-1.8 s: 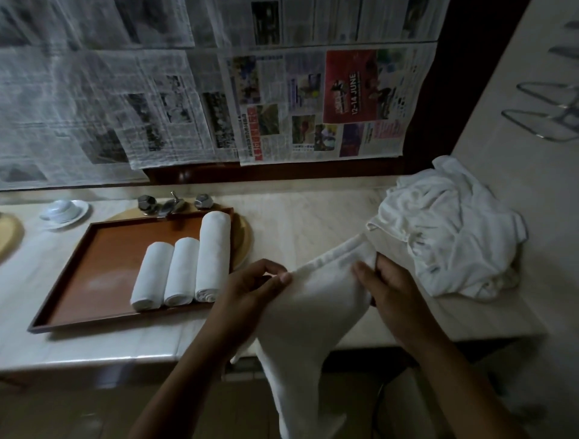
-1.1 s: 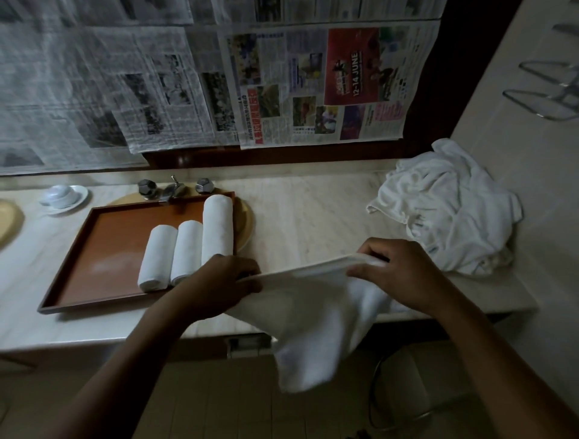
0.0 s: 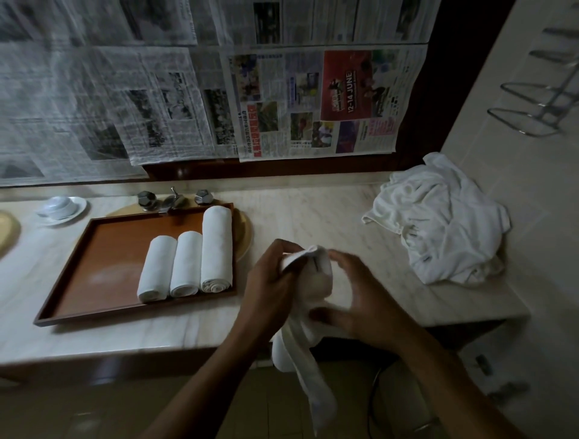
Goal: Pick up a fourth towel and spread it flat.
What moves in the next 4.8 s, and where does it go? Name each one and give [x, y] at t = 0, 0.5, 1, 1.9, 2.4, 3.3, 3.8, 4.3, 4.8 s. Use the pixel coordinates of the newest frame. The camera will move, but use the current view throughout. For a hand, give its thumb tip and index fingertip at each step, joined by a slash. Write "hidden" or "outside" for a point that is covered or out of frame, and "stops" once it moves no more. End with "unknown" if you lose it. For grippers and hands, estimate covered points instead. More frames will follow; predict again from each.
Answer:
white hand towel: [303, 317] [308, 340] [309, 358] [328, 260] [317, 236] [316, 244] [317, 244] [319, 247] [322, 256]
left hand: [300, 255]/[305, 259] [257, 256]/[268, 263] [247, 318]/[252, 326] [269, 191]/[267, 196] [269, 173]/[268, 176] [280, 199]/[272, 190] [285, 216]/[279, 206] [309, 249]/[304, 236] [319, 268]/[312, 252]
right hand: [309, 310]/[319, 259] [331, 301]/[341, 311] [382, 334]/[398, 340] [367, 189]/[367, 191] [351, 173]/[352, 173] [334, 193]/[338, 187] [341, 217]/[341, 207] [332, 248]/[330, 232] [333, 270]/[331, 253]

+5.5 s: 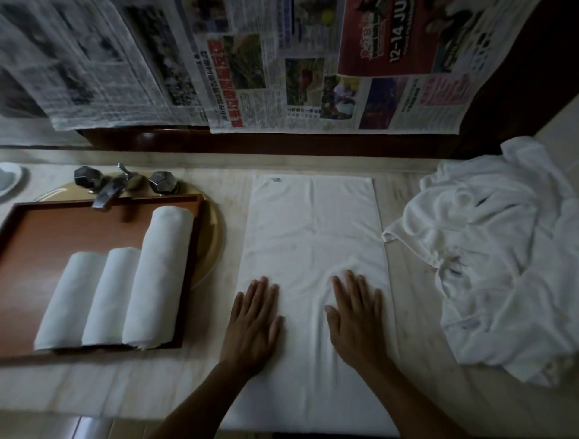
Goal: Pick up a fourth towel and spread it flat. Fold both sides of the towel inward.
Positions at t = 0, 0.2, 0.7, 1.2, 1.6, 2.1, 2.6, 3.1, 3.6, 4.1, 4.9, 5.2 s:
white hand towel: [309, 303] [307, 308] [304, 312] [306, 306] [307, 294] [315, 291] [292, 297] [287, 279] [278, 272] [272, 269] [269, 280] [268, 284]
left hand: [277, 317]/[271, 286] [272, 324]/[266, 291] [269, 337]/[262, 303] [326, 308]/[315, 285] [382, 288]/[368, 265] [398, 295]/[385, 292] [336, 260]/[338, 273] [266, 271]/[270, 276] [239, 276]/[237, 283] [239, 274]/[237, 280] [238, 313]/[229, 322] [245, 320]/[231, 323]
right hand: [330, 310]/[338, 282] [330, 315]/[337, 286] [326, 328]/[333, 299] [351, 269]/[354, 249] [364, 195]/[372, 184] [376, 176]/[373, 177] [326, 166]/[324, 161] [267, 186]/[274, 189] [262, 183]/[275, 188] [256, 218]/[259, 204] [259, 237]/[258, 218] [258, 275]/[251, 254]

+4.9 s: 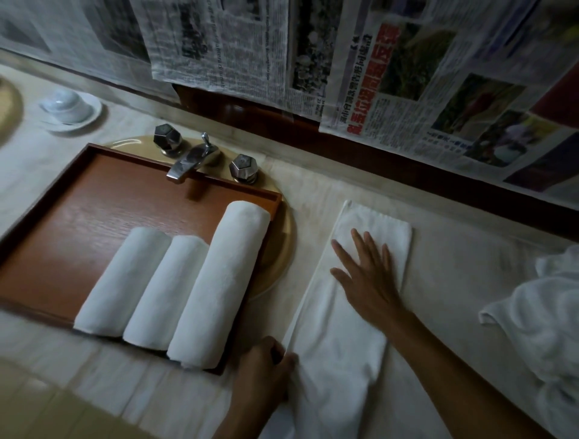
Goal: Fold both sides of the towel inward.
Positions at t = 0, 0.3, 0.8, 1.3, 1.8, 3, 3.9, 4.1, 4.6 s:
white hand towel: [339, 326] [337, 331] [333, 350] [334, 372] [331, 377] [321, 396] [322, 394] [326, 412] [329, 390]
left hand: [295, 354]/[283, 363] [304, 369]/[288, 369] [271, 391]/[271, 385] [307, 407]/[281, 389] outside outside outside/[245, 434] outside [293, 414]/[292, 370]
right hand: [336, 268]/[337, 242] [323, 311]/[320, 282] [328, 310]/[322, 282] [312, 367]/[305, 333] [313, 366]/[305, 333] [291, 424]/[279, 387] outside outside outside/[374, 403]

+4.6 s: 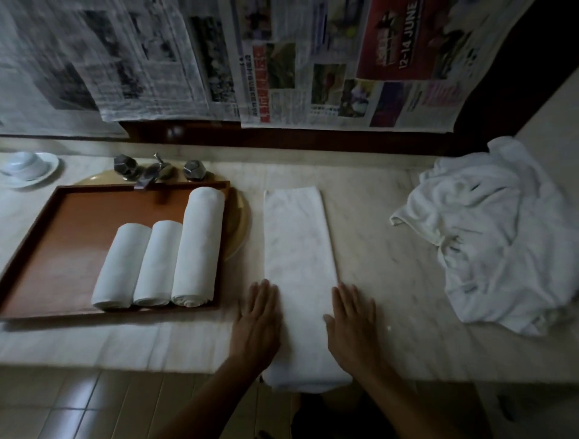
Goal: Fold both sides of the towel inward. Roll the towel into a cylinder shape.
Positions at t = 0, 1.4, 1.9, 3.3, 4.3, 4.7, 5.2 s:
white hand towel: [301, 294] [302, 258] [302, 253] [302, 249] [301, 235] [299, 245] [301, 264]
left hand: [278, 313]/[272, 293] [295, 236]/[292, 219] [294, 190]/[289, 174] [295, 264]/[291, 241] [285, 332]/[286, 303] [269, 365]/[277, 337] [253, 384]/[273, 374]
right hand: [326, 317]/[336, 295] [306, 240]/[310, 219] [308, 192]/[311, 177] [304, 263]/[310, 241] [307, 328]/[314, 299] [309, 361]/[316, 327] [335, 379]/[325, 369]

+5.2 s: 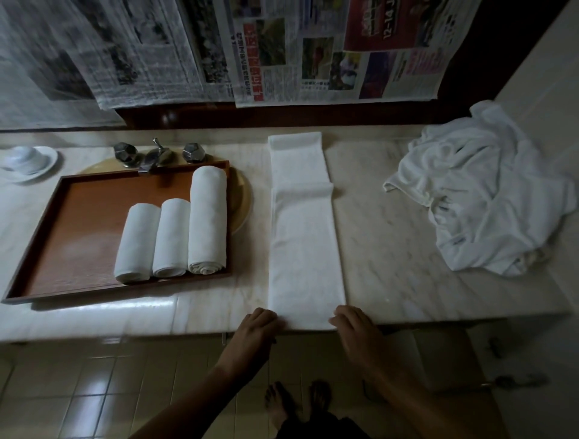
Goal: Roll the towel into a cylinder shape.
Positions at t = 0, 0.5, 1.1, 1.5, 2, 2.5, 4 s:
left hand: [270, 339]/[287, 329] [277, 311]/[279, 304] [278, 341]/[293, 321] [281, 342]/[292, 321] [284, 314]/[291, 308] [283, 310]/[292, 305] [304, 328]/[304, 299]
right hand: [343, 329]/[333, 322] [335, 305]/[334, 301] [340, 322]/[321, 312] [333, 320]/[320, 313] [346, 314]/[328, 305] [337, 303]/[329, 299] [337, 324]/[320, 299]

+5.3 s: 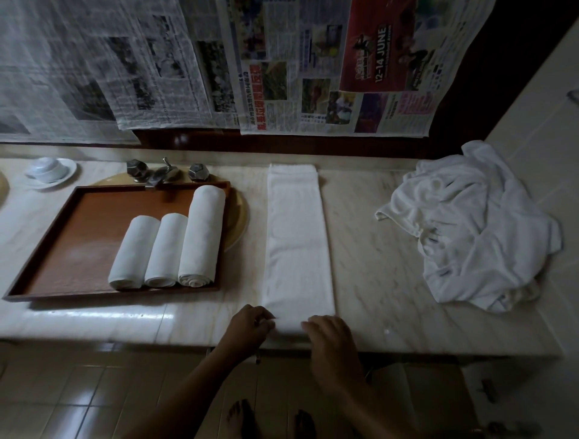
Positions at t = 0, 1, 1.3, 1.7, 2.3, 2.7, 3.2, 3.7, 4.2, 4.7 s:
white hand towel: [298, 253] [297, 250] [297, 256] [298, 256] [296, 250] [298, 267] [298, 266] [297, 261] [297, 270] [296, 273]
left hand: [273, 318]/[275, 316] [278, 335]/[283, 310] [274, 333]/[272, 328] [272, 319]/[268, 316] [276, 329]/[281, 296] [271, 347]/[276, 335] [274, 322]/[275, 316] [275, 364]/[288, 316] [278, 346]/[283, 319] [272, 334]/[265, 323]
right hand: [318, 341]/[306, 325] [321, 331]/[305, 310] [315, 334]/[315, 326] [317, 351]/[303, 325] [322, 348]/[304, 311] [313, 349]/[308, 326] [317, 346]/[304, 327] [321, 348]/[306, 318] [319, 339]/[308, 312] [315, 332]/[313, 322]

